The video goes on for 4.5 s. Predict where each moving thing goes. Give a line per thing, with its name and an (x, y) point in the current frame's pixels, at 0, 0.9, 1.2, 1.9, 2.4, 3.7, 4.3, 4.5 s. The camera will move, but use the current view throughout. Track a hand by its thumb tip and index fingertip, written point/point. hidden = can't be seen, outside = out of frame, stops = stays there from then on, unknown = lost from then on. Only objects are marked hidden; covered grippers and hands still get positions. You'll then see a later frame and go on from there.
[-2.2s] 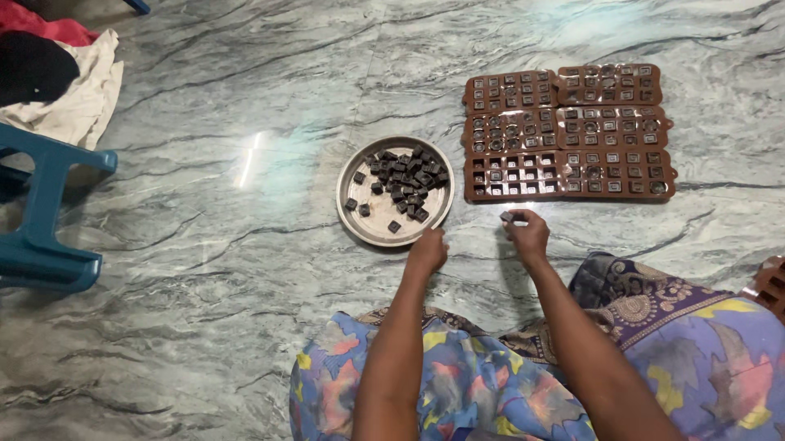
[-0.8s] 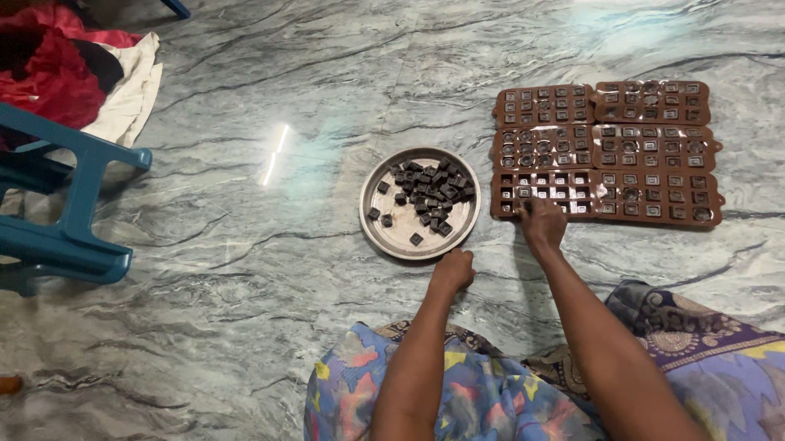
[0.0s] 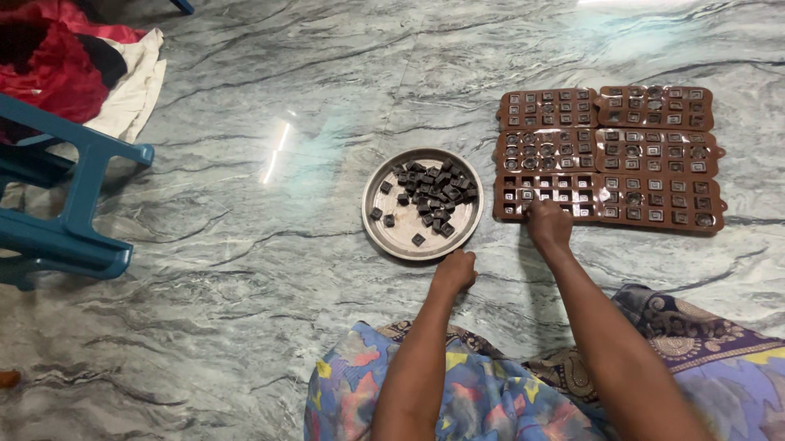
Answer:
dark chocolate cube: (418, 240) (418, 240) (418, 240) (418, 240) hidden (449, 237) (482, 254) (485, 256)
left hand: (476, 274)/(470, 263) (477, 275)/(471, 264) (479, 275)/(472, 264) (461, 249)/(463, 241) (422, 242)/(420, 232) (462, 237)/(460, 231) (483, 252)/(477, 242) (481, 245)/(480, 247)
right hand: (532, 209)/(531, 209) (534, 222)/(528, 212) (533, 228)/(530, 207) (527, 262)/(519, 232) (521, 267)/(512, 239) (513, 265)/(505, 247) (482, 265)/(483, 242) (484, 265)/(486, 245)

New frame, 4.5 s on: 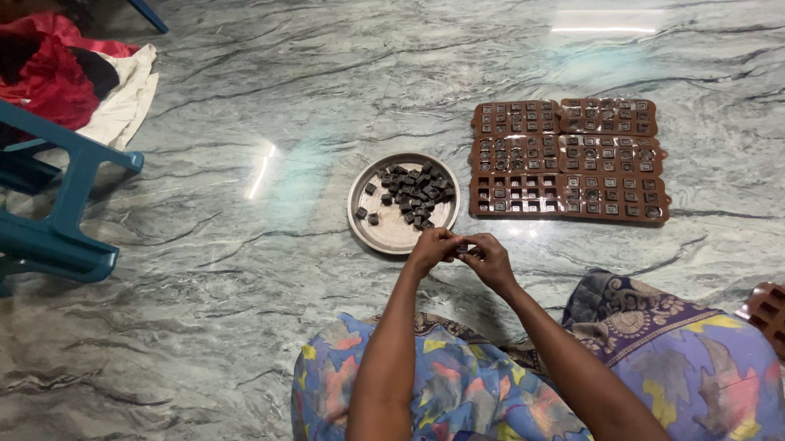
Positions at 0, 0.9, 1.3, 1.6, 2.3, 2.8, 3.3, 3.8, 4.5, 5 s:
dark chocolate cube: (462, 247) (509, 217) (514, 192) (504, 185) stops
left hand: (459, 240)/(458, 242) (469, 294)/(463, 252) (470, 293)/(463, 250) (469, 294)/(462, 253) (471, 290)/(464, 254) (470, 288)/(464, 253) (468, 288)/(466, 253) (469, 281)/(466, 248) (421, 237)/(419, 230) (389, 230)/(379, 211)
right hand: (462, 257)/(464, 238) (499, 224)/(506, 211) (506, 200)/(514, 187) (501, 190)/(503, 177) (500, 189)/(507, 184) (504, 189)/(505, 185) (498, 182)/(504, 181) (482, 250)/(478, 240) (482, 273)/(476, 264) (452, 276)/(456, 273)

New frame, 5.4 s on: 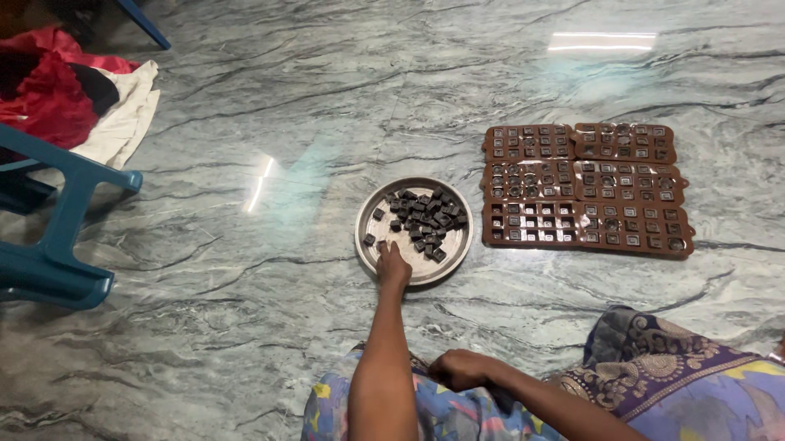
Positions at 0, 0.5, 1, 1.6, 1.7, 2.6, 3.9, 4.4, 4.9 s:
dark chocolate cube: (383, 246) (385, 244) (405, 247) (431, 251) (438, 256) (478, 294) (502, 208) stops
left hand: (401, 261)/(392, 241) (401, 263)/(394, 241) (395, 257)/(392, 249) (424, 244)/(431, 241) (431, 248)/(440, 245) (473, 292)/(467, 280) (490, 314)/(476, 274) (491, 315)/(475, 275) unknown
right hand: (447, 383)/(442, 378) (447, 322)/(450, 321) (454, 319)/(453, 315) (456, 321)/(453, 315) (459, 321)/(453, 313) (472, 305)/(471, 286) (503, 213)/(503, 210) (500, 215)/(503, 212) (499, 220)/(499, 217)

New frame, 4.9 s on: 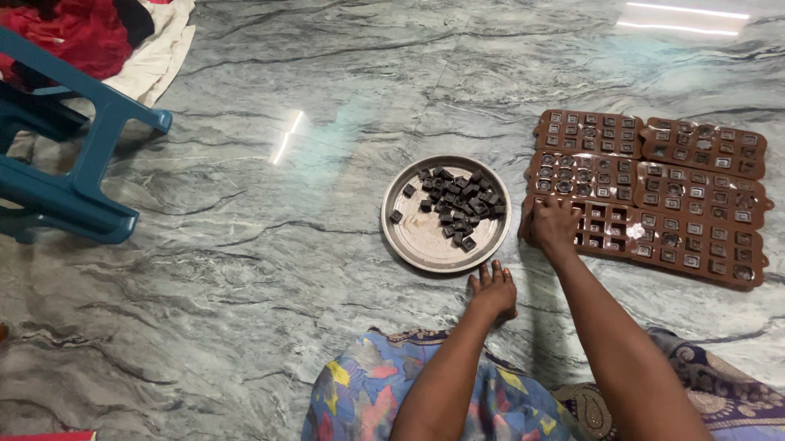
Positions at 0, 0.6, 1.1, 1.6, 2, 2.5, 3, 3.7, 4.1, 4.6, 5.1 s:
dark chocolate cube: (396, 216) (396, 216) (396, 216) (394, 216) (418, 224) (452, 236) (523, 288) (528, 276) (553, 221) (543, 217) hidden
right hand: (538, 213)/(538, 209) (532, 242)/(528, 216) (494, 314)/(498, 290) (487, 319)/(497, 289) (484, 318)/(493, 288) (483, 320)/(494, 291) (523, 275)/(518, 271) (528, 283)/(528, 266) (548, 226)/(551, 217) (543, 219)/(543, 214) (537, 228)/(541, 215)

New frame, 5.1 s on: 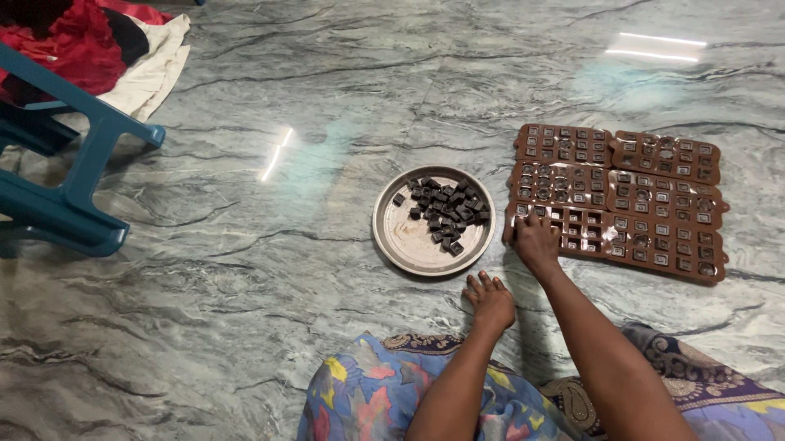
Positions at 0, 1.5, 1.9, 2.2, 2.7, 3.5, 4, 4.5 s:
left hand: (502, 303)/(492, 276) (508, 318)/(496, 292) (508, 332)/(495, 310) (508, 350)/(500, 336) (526, 377)/(493, 367) (504, 380)/(501, 368) (509, 368)/(496, 359) (511, 371)/(499, 361)
right hand: (516, 233)/(519, 221) (525, 295)/(522, 277) (527, 305)/(520, 289) (529, 314)/(522, 300) (535, 333)/(525, 315) (531, 357)/(518, 336) (505, 372)/(501, 355) (509, 366)/(501, 352)

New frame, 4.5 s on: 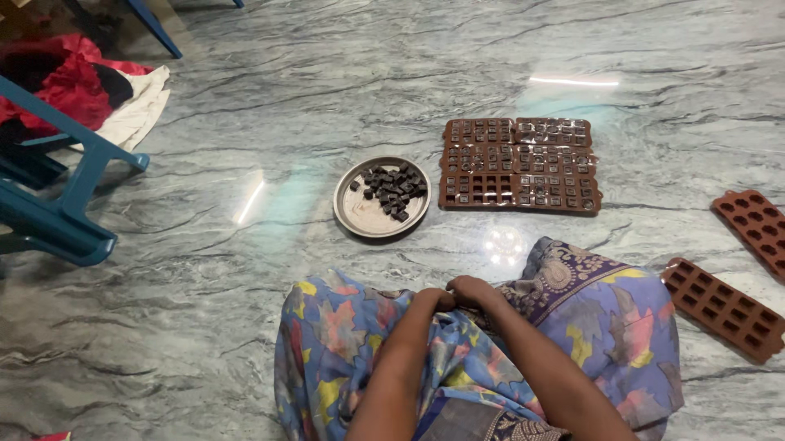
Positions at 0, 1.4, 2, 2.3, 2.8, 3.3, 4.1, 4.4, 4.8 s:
dark chocolate cube: (401, 216) (401, 216) (401, 216) (406, 217) (414, 219) (423, 221) (448, 242) (450, 239) (459, 222)
dark chocolate cube: (395, 213) (395, 213) (392, 205) (392, 206) (385, 205) (373, 212) stops
left hand: (454, 306)/(446, 304) (409, 240)/(411, 239) (410, 217)/(397, 205) (401, 219)/(401, 212) (391, 217)/(389, 210) (427, 222)/(425, 219) (448, 236)/(448, 241) (447, 232)/(448, 242) (445, 251)/(441, 247)
right hand: (451, 298)/(445, 291) (444, 258)/(440, 249) (442, 259)/(436, 250) (443, 261)/(435, 252) (442, 259)/(434, 253) (441, 252)/(437, 243) (450, 239)/(448, 238) (446, 246)/(447, 230) (457, 228)/(466, 216)

